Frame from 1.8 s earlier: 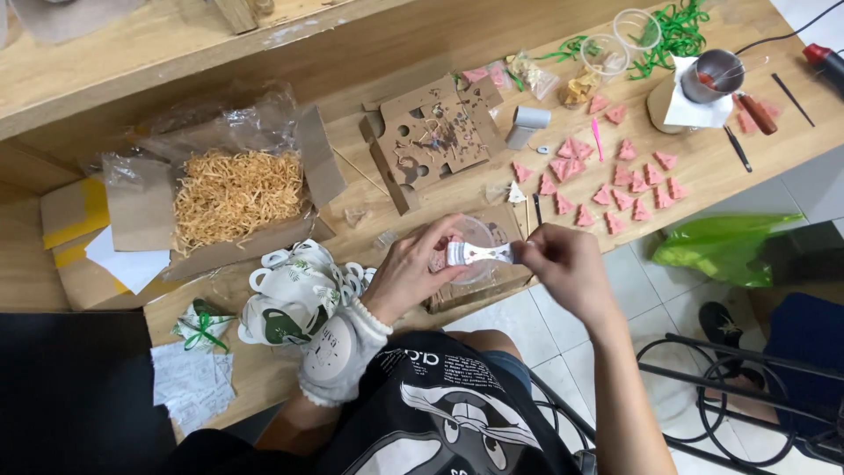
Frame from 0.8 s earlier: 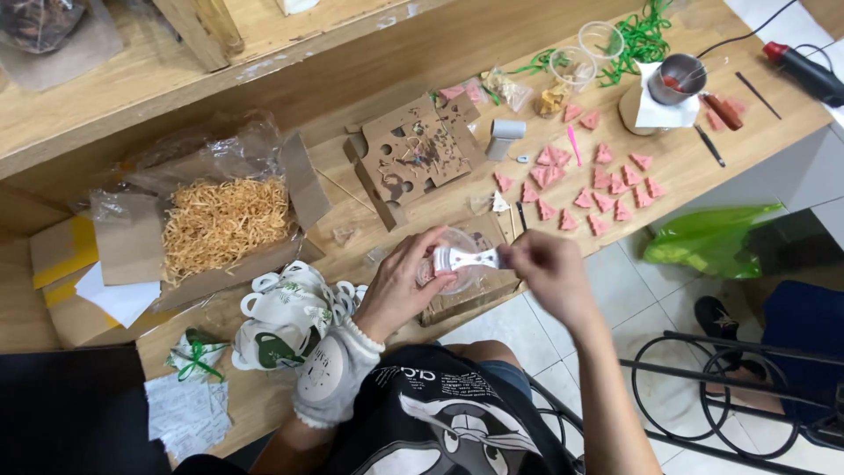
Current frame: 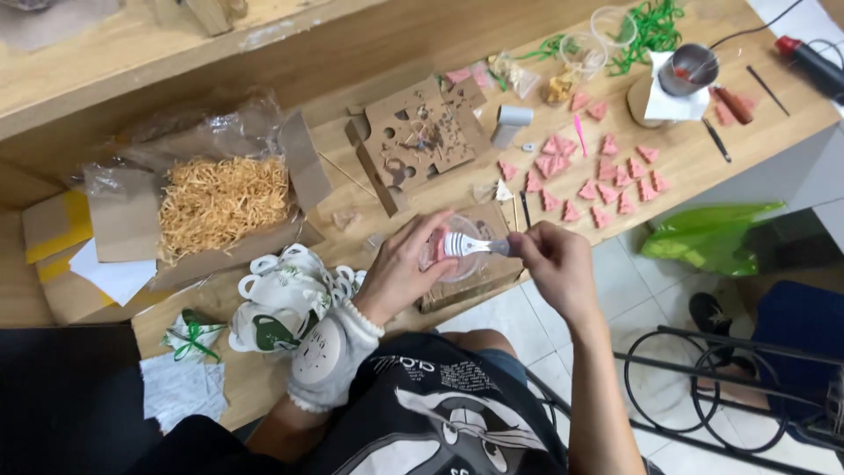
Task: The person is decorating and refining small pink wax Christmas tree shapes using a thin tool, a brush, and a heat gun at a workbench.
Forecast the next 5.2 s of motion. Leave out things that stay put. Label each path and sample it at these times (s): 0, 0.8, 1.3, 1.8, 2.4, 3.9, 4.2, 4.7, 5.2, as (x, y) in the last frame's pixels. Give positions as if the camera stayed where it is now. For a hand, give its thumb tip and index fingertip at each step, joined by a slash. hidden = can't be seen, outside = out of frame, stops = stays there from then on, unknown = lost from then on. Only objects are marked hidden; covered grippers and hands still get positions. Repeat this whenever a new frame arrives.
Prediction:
pink wax Christmas tree: (434, 248) (443, 231) (457, 236) (465, 243) (459, 232) (462, 229) (461, 224) (477, 228) (465, 242)
clear tree-shaped mold: (434, 248) (443, 231) (457, 236) (466, 243) (460, 228) (461, 227) (461, 222) (423, 218) (429, 183)
left hand: (454, 264)/(451, 207) (425, 216)/(461, 232) (458, 241)/(468, 238) (463, 246)/(476, 240) (453, 223)/(454, 224) (469, 241)/(465, 216) (471, 239)/(463, 213) (419, 217)/(426, 193) (437, 169)/(433, 160)
right hand: (516, 238)/(526, 253) (519, 244)/(534, 247) (474, 237)/(476, 219) (482, 238)/(483, 225) (473, 246)/(476, 223) (475, 233)/(473, 232) (480, 230)/(478, 230) (497, 229)/(494, 229) (478, 246)/(484, 242)

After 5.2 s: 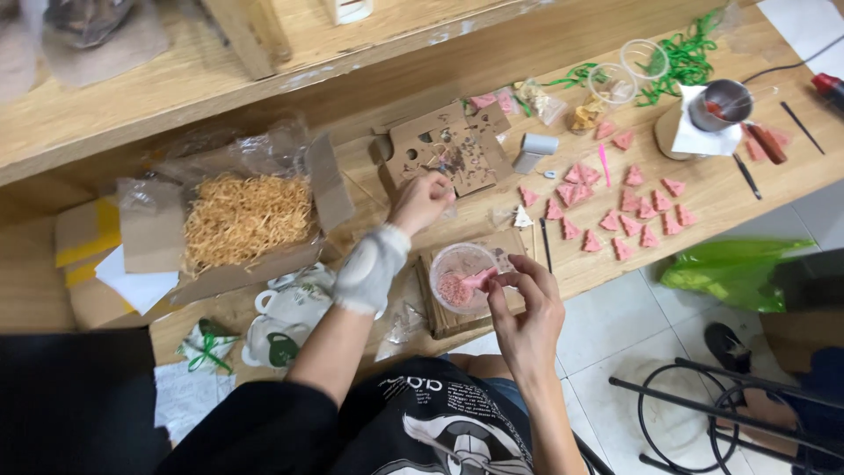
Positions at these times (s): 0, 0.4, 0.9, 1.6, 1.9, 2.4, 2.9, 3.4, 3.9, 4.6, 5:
pink wax Christmas tree: (481, 278) (489, 279) (470, 266) (461, 271) (462, 271) (459, 270) (457, 271) (460, 274) (461, 274) (462, 279) (459, 283)
flat metal scraper tool: (502, 261) (502, 261) (509, 271) (515, 280) (518, 283) (531, 284) (544, 266) (504, 284) (505, 285) (515, 265) (518, 266)
clear tree-shaped mold: (447, 210) (451, 217) (459, 229) stops
left hand: (455, 197)/(451, 188) (465, 211)/(465, 205) (454, 283)/(472, 252) (450, 282)/(463, 251) (452, 283)/(464, 247) (442, 266)/(465, 254) (448, 280)/(460, 249) (453, 293)/(464, 255) (455, 303)/(466, 262) (455, 304)/(467, 265) (450, 296)/(463, 255)
right hand: (495, 283)/(501, 279) (500, 282)/(505, 277) (490, 272)/(485, 268) (510, 272)/(513, 255) (519, 290)/(547, 279) (527, 274)/(532, 268) (553, 273)/(554, 260) (506, 284)/(503, 276) (507, 278)/(506, 273) (517, 260)/(515, 256) (520, 262)/(519, 257)

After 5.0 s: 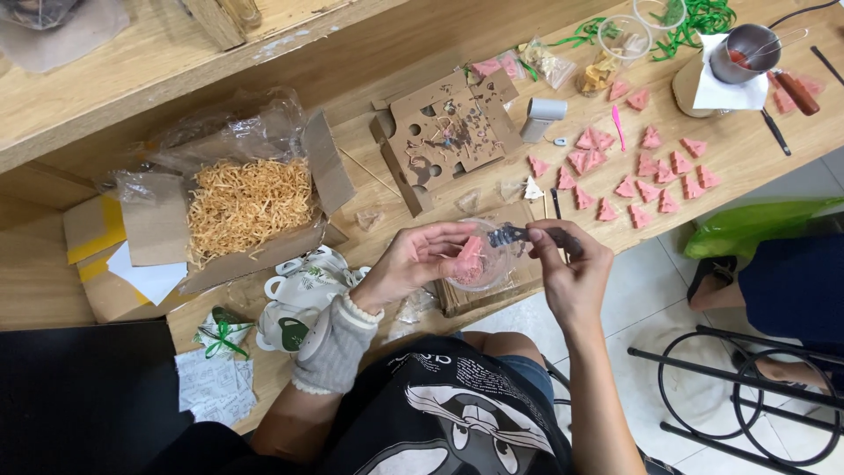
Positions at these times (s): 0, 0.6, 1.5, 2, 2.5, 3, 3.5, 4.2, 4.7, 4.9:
pink wax Christmas tree: (470, 255) (468, 246) (470, 241) (470, 238) (471, 237) (473, 237) (471, 242) (476, 256) (483, 229) (464, 232)
flat metal scraper tool: (530, 235) (520, 251) (526, 241) (516, 248) (515, 253) (537, 243) (521, 241) (523, 243) (513, 243) (491, 242)
left hand: (461, 268)/(473, 226) (466, 264)/(478, 227) (469, 259)/(482, 232) (469, 254)/(480, 226) (471, 252)/(481, 226) (465, 241)/(480, 209) (471, 267)/(484, 206) (473, 259)/(480, 217) (461, 242)/(477, 227) (438, 228)/(456, 229)
right hand: (532, 231)/(531, 226) (520, 246)/(521, 239) (523, 239)/(526, 233) (517, 245)/(519, 239) (515, 250)/(515, 246) (542, 241)/(544, 235) (522, 239)/(524, 233) (519, 243)/(519, 237) (514, 243)/(514, 236) (495, 240)/(493, 233)

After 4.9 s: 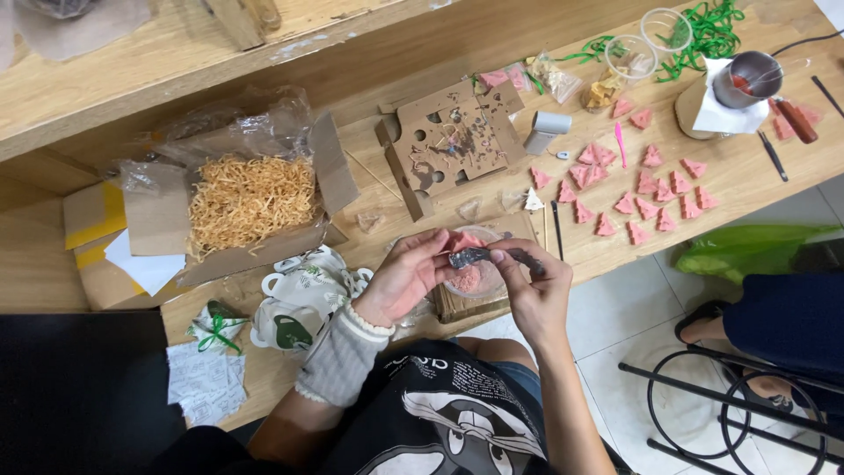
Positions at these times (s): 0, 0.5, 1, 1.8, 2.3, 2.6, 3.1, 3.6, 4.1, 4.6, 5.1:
pink wax Christmas tree: (467, 243) (472, 257) (472, 270) (466, 266) (469, 262) (462, 257) (461, 261) (461, 257) (457, 253) (450, 252) (452, 244)
flat metal scraper tool: (493, 255) (528, 248) (520, 253) (515, 255) (524, 254) (521, 255) (513, 257) (525, 254) (543, 260) (594, 282) (577, 246)
left hand: (441, 237)/(459, 239) (460, 260)/(481, 236) (465, 277)/(477, 234) (463, 280)/(476, 226) (461, 279)/(475, 227) (453, 257)/(474, 232) (460, 289)/(478, 248) (459, 277)/(477, 235) (454, 274)/(474, 236) (455, 268)/(466, 232) (461, 261)/(465, 225)
right hand: (497, 253)/(496, 245) (533, 245)/(530, 239) (520, 248)/(521, 243) (519, 252)/(519, 246) (527, 248)/(528, 244) (523, 253)/(526, 245) (516, 256)/(519, 248) (527, 248)/(525, 244) (544, 253)/(543, 251) (599, 273)/(598, 271) (569, 257)/(580, 247)

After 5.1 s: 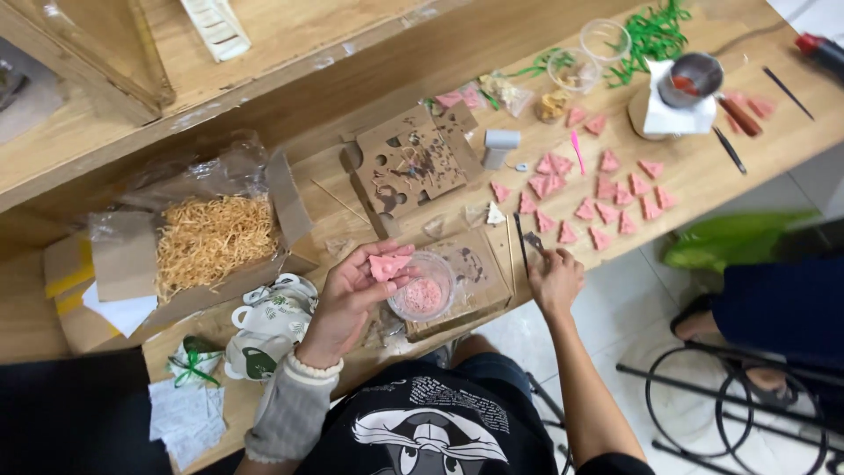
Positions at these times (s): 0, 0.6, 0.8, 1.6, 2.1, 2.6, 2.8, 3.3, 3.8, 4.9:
pink wax Christmas tree: (386, 267) (406, 281) (411, 281) (393, 294) (389, 292) (392, 299) (391, 302) (390, 291) (396, 285) (403, 275)
thin black paintbrush: (522, 245) (522, 245) (525, 252) (438, 345) (436, 344) (398, 353) (386, 362) (399, 353) (424, 343) (346, 371)
left hand: (394, 283)/(398, 246) (384, 277)/(401, 249) (400, 279)/(405, 244) (405, 318)/(417, 265) (401, 318)/(415, 266) (401, 319)/(415, 263) (397, 318)/(414, 263) (402, 310)/(415, 258) (386, 265)/(415, 257) (385, 244)/(422, 258)
right hand: (531, 262)/(541, 251) (510, 248)/(519, 234) (521, 252)/(516, 238) (466, 316)/(461, 313) (466, 317)/(463, 309) (440, 320)/(436, 310) (432, 330)/(426, 320) (442, 317)/(437, 310) (459, 312)/(458, 309) (402, 328)/(397, 322)

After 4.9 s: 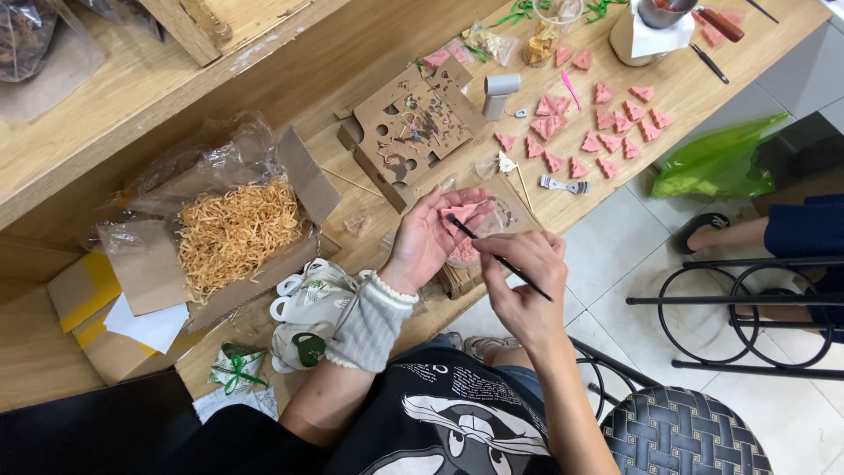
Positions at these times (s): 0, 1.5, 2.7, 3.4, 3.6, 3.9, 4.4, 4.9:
pink wax Christmas tree: (458, 215) (445, 224) (448, 234) (451, 246) (453, 252) (452, 246) (463, 260) (467, 261)
thin black paintbrush: (500, 259) (533, 247) (542, 228) (512, 237) (531, 231) (549, 214) (545, 235) (544, 231)
left hand: (435, 186)/(474, 194) (436, 196)/(462, 191) (433, 189)/(478, 202) (437, 191)/(486, 220) (436, 193)/(485, 228) (435, 189)/(482, 227) (451, 199)/(507, 239) (449, 205)/(507, 240)
right hand: (486, 253)/(480, 247) (521, 244)/(514, 239) (526, 225)/(516, 217) (500, 236)/(496, 230) (518, 227)/(506, 223) (537, 210)/(526, 208) (528, 229)/(519, 226) (530, 222)/(524, 214)

